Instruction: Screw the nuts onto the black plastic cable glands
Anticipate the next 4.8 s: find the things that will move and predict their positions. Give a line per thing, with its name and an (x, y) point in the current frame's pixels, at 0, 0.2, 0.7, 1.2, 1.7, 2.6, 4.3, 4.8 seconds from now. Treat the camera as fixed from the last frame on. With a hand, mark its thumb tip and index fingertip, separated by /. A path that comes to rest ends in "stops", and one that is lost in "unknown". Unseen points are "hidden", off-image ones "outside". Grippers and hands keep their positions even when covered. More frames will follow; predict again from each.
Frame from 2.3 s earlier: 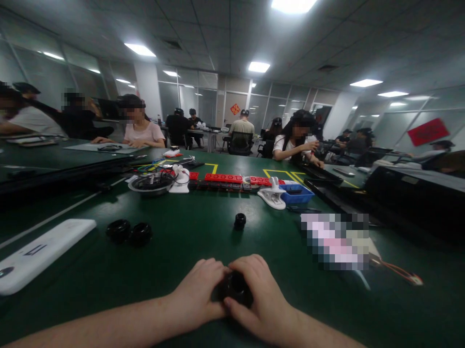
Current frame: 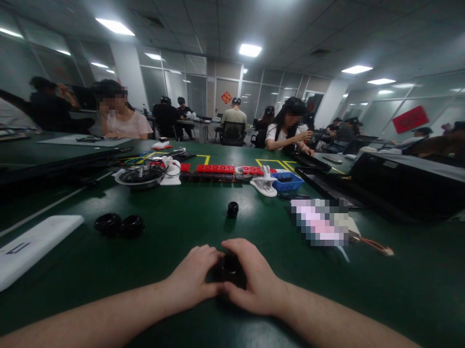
right hand: (227, 287)/(223, 247) (221, 287)/(223, 252) (224, 279)/(228, 248) (224, 277)/(228, 247) (223, 278)/(227, 248) (230, 279)/(223, 246) unknown

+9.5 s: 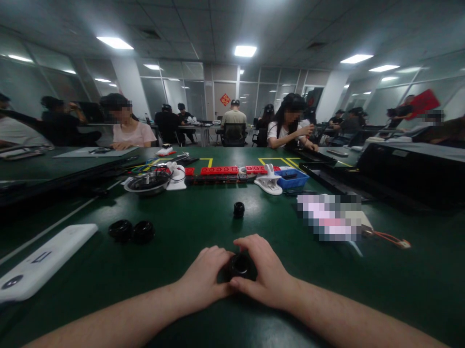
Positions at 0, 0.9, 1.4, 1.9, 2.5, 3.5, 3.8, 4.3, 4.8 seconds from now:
large black cable gland body: (235, 268) (235, 268) (196, 266) (100, 268) stops
black gland cap nut: (241, 265) (243, 266) (257, 233) (253, 235) (240, 315) (77, 260) (84, 265) (92, 263) (92, 263)
small black cable gland: (238, 210) (238, 210) (238, 210) (238, 210) (238, 210) (238, 210) (238, 210) (238, 210) (244, 248)
left hand: (241, 285)/(235, 271) (239, 289)/(239, 264) (201, 278)/(200, 259) (101, 272)/(101, 261) (232, 319)/(237, 263) (88, 262)/(85, 245) (104, 262)/(96, 252) (215, 297)/(221, 257) (242, 271)/(234, 238)
right hand: (235, 280)/(234, 247) (236, 281)/(237, 260) (251, 238)/(254, 224) (248, 242)/(248, 226) (246, 335)/(232, 289) (241, 273)/(231, 258) (239, 267)/(231, 257) (246, 222)/(245, 205) (243, 255)/(237, 234)

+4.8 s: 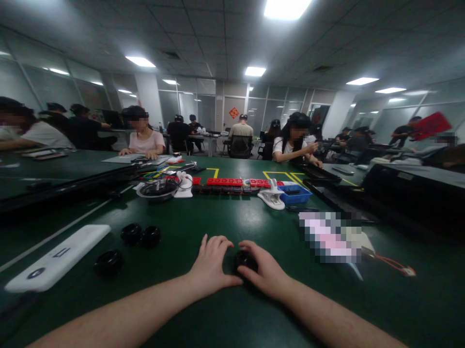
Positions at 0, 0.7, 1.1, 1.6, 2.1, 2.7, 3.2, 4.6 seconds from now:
small black cable gland: (243, 261) (237, 269) (234, 268) (236, 266) stops
left hand: (241, 284)/(235, 250) (243, 293)/(240, 263) (237, 286)/(235, 264) (238, 287)/(232, 267) (238, 286)/(232, 266) (238, 286)/(236, 262) (238, 285)/(235, 263) (237, 285)/(233, 266)
right hand: (242, 267)/(238, 245) (237, 279)/(234, 250) (238, 281)/(230, 253) (239, 276)/(239, 240) (237, 276)/(238, 242) (237, 278)/(232, 252) (240, 278)/(234, 249) (237, 274)/(236, 247)

